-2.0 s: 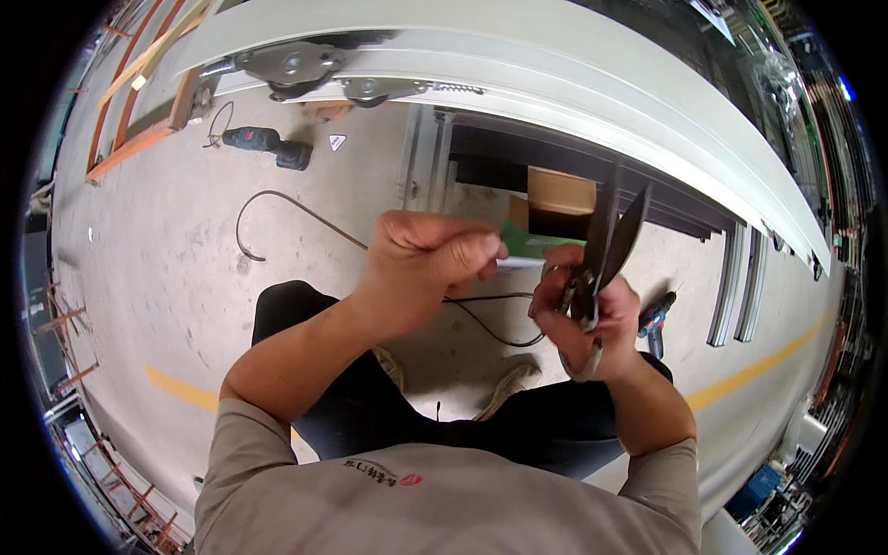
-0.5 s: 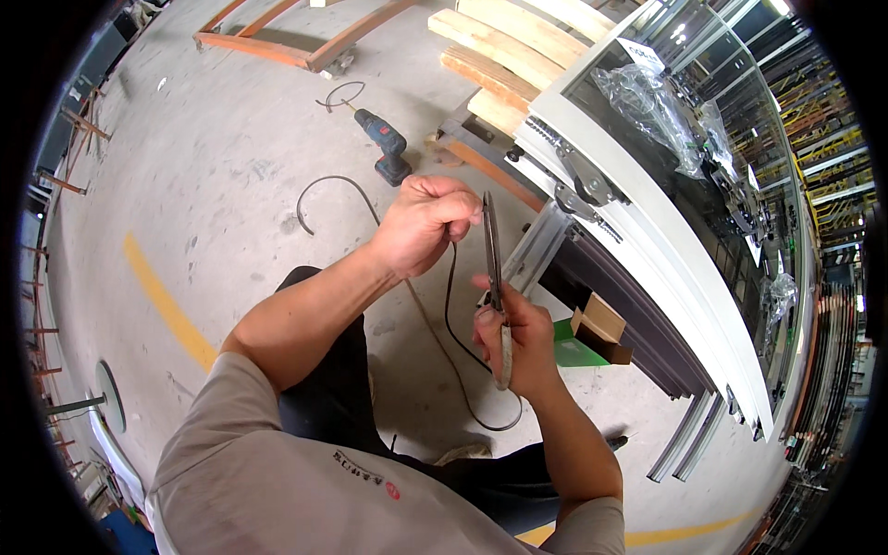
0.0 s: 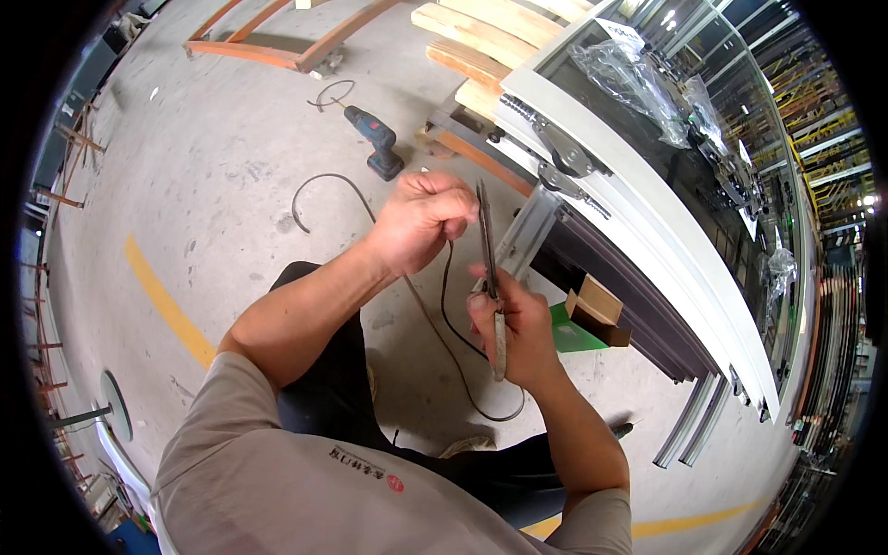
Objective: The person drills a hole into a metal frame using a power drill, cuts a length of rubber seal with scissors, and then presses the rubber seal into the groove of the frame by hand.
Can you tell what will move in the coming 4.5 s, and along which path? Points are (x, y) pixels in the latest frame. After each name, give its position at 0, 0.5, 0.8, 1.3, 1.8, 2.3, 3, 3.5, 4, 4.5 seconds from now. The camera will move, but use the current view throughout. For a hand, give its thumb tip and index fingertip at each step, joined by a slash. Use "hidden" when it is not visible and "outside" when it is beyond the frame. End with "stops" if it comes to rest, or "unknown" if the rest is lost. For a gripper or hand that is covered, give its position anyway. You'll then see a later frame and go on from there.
large scissors with white-wrapped handles: (493, 286) (499, 288) (497, 286) (497, 286) (734, 300) (748, 221) stops
long dark rubber seal strip: (465, 382) (467, 376) (467, 375) (465, 376) (491, 385) (478, 368) (489, 362) (342, 306) (420, 365) (445, 387)
left hand: (472, 202)/(466, 214) (479, 205)/(471, 214) (476, 203)/(469, 212) (480, 214)/(474, 224) (500, 233)/(502, 244) (537, 298)/(542, 305) (491, 326)/(528, 330) (115, 38)/(128, 36) (326, 276)/(329, 270) (424, 358)/(439, 349)
right hand: (474, 296)/(472, 277) (475, 287)/(478, 290) (471, 287)/(480, 292) (470, 292)/(481, 282) (679, 299)/(744, 280) (746, 258)/(767, 233) (490, 390)/(481, 390) (508, 429)/(500, 424) (469, 438)/(458, 429) (448, 417)/(435, 411)

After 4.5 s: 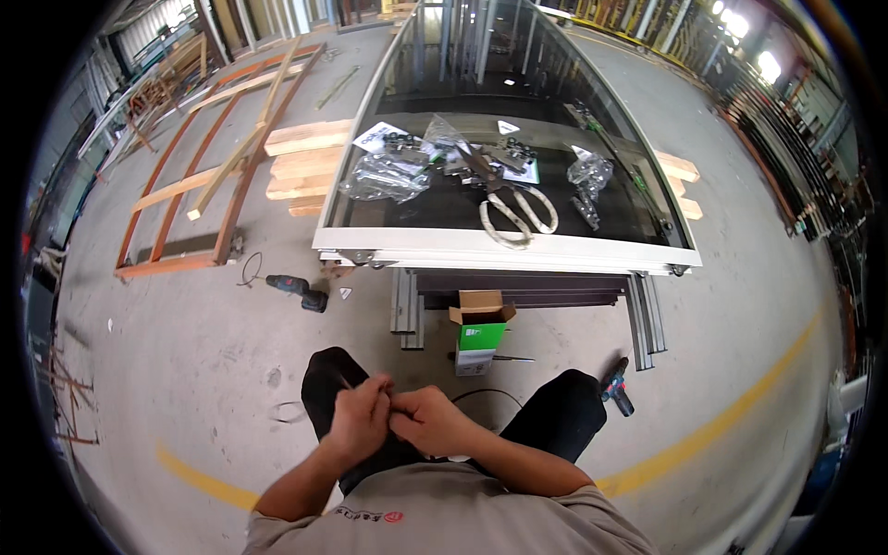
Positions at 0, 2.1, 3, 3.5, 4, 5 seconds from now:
large scissors with white-wrapped handles: (495, 187) (501, 189) (412, 360) (412, 358) (407, 358) (405, 362)
long dark rubber seal strip: (391, 402) (354, 331) (356, 350) (359, 356) (358, 362) (366, 368)
left hand: (372, 393)/(376, 384) (343, 291)/(345, 285) (344, 318)/(354, 323) (351, 318)/(358, 324) (352, 321)/(354, 330) (363, 326)/(362, 335)
right hand: (398, 416)/(395, 419) (526, 213)/(525, 177) (409, 379)/(402, 352) (409, 376)/(403, 351) (407, 373)/(397, 355) (390, 377)/(393, 361)

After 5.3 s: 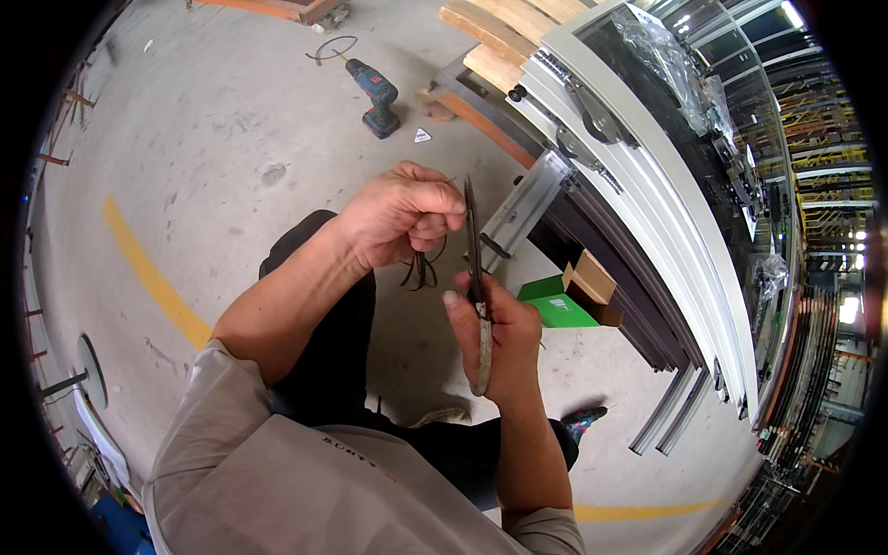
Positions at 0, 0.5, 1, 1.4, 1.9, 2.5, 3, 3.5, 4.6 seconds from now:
large scissors with white-wrapped handles: (479, 289) (506, 309) (763, 269) (754, 262) stops
long dark rubber seal strip: (420, 266) (443, 251) (458, 241) (497, 215) (648, 257) (693, 302) (686, 315) (699, 429) (729, 329)
left hand: (459, 203)/(447, 213) (453, 194)/(441, 206) (459, 187)/(465, 204) (507, 221)/(528, 233) (635, 241)/(662, 255) (688, 294)/(709, 290) (675, 325)/(693, 321) (733, 399)/(744, 370) outside
right hand: (449, 301)/(462, 280) (488, 325)/(505, 284) (761, 268)/(773, 272) (765, 282)/(778, 277) (630, 283)/(648, 275) (676, 327)/(711, 310) (668, 356)/(711, 349) (665, 442)/(701, 436) (728, 480)/(731, 474)

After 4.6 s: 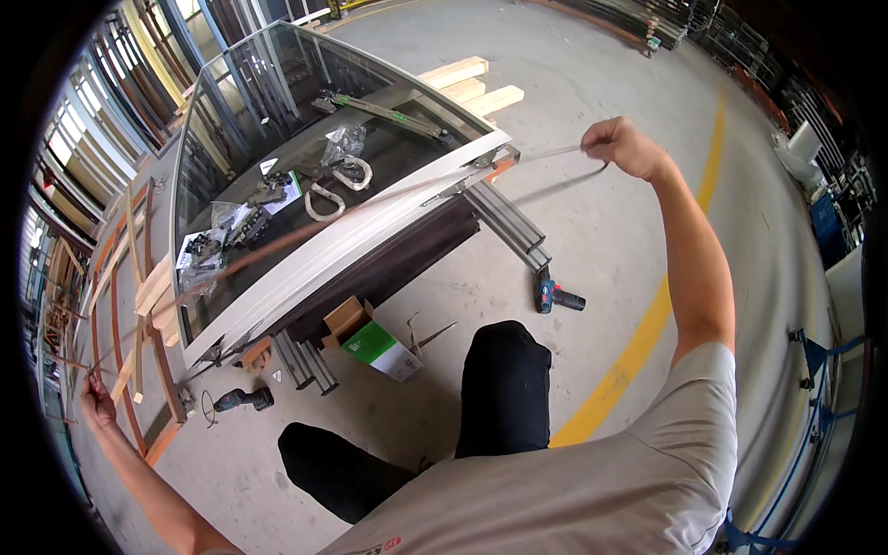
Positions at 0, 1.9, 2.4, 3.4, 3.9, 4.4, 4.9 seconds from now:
long dark rubber seal strip: (375, 203) (356, 202) (254, 281) (214, 312) (211, 316) (185, 349) (186, 351)
left hand: (83, 376)/(85, 373) (158, 361)/(159, 361) (151, 365)/(153, 367) (178, 356)/(180, 357) (174, 355)/(176, 356) (176, 348)/(176, 354) (179, 347)/(176, 353)
right hand: (587, 152)/(581, 148) (586, 116)/(595, 119) (318, 125)/(311, 117) (187, 351)/(185, 347) (183, 352)/(177, 348) (186, 348)/(190, 340) (185, 347)/(188, 338)

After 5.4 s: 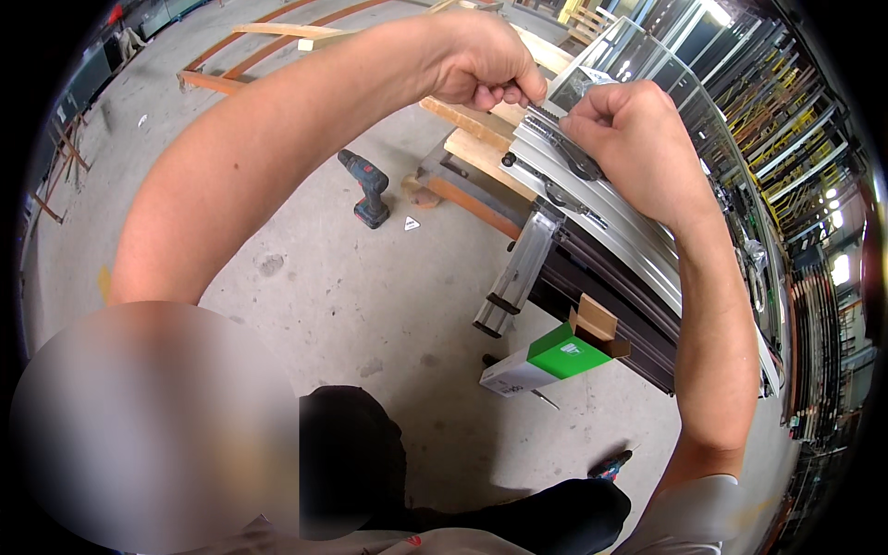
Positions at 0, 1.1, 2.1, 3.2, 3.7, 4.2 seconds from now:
long dark rubber seal strip: (547, 114) (638, 176) (725, 290) (734, 318) (735, 320) (687, 239)
left hand: (542, 98)/(538, 93) (514, 94)/(508, 94) (460, 69)/(450, 68) (443, 60)/(429, 55) (441, 56)/(429, 54) (489, 88)/(484, 87)
right hand: (581, 124)/(586, 125) (699, 231)/(697, 217) (774, 356)/(773, 350) (776, 394)/(777, 393) (777, 396)/(777, 391) (768, 319)/(768, 311)

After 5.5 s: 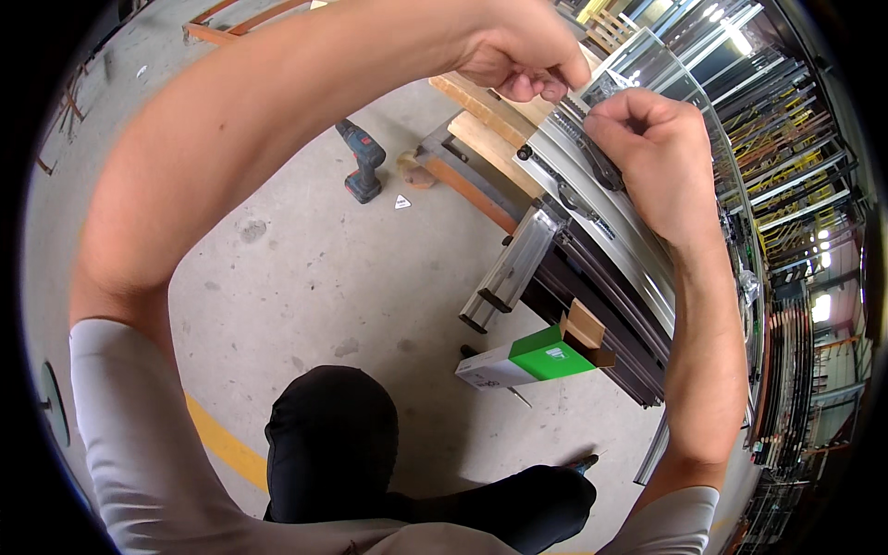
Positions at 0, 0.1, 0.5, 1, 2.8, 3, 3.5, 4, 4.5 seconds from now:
long dark rubber seal strip: (581, 110) (581, 107) (583, 110) (582, 110) (579, 113) (612, 153) (682, 250) (704, 306) (708, 319)
left hand: (573, 100)/(564, 91) (565, 93)/(557, 88) (562, 92)/(554, 88) (561, 94)/(558, 82) (562, 96)/(559, 86) (555, 90)/(549, 81) (518, 64)/(514, 61) (495, 50)/(491, 45) (480, 38)/(473, 33)
right hand: (597, 121)/(598, 125) (595, 120)/(595, 126) (596, 119)/(595, 123) (598, 122)/(595, 115) (604, 133)/(600, 122) (653, 186)/(650, 176) (728, 322)/(727, 316) (741, 374)/(742, 370) (746, 396)/(746, 394)

